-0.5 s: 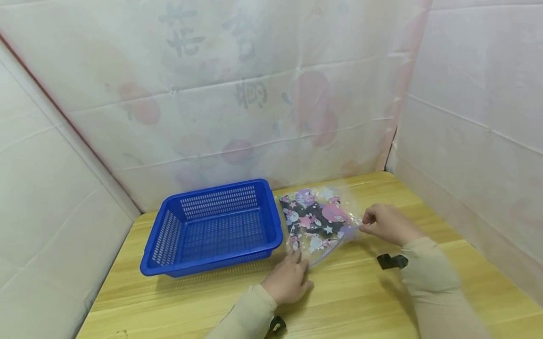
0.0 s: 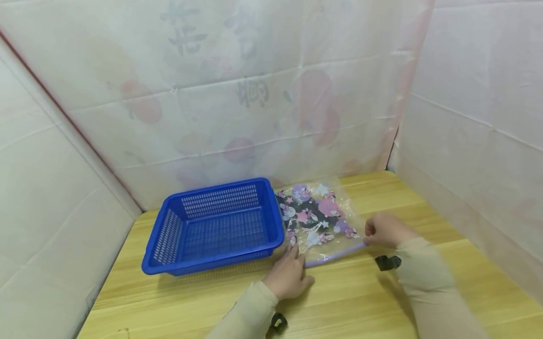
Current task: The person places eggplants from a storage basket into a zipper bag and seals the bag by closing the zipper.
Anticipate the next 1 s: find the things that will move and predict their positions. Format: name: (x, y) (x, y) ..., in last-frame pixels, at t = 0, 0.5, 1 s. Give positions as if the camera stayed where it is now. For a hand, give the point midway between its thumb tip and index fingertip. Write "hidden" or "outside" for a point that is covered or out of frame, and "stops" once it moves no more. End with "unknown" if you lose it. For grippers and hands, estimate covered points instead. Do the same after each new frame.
right hand: (377, 242) (385, 251) (384, 249)

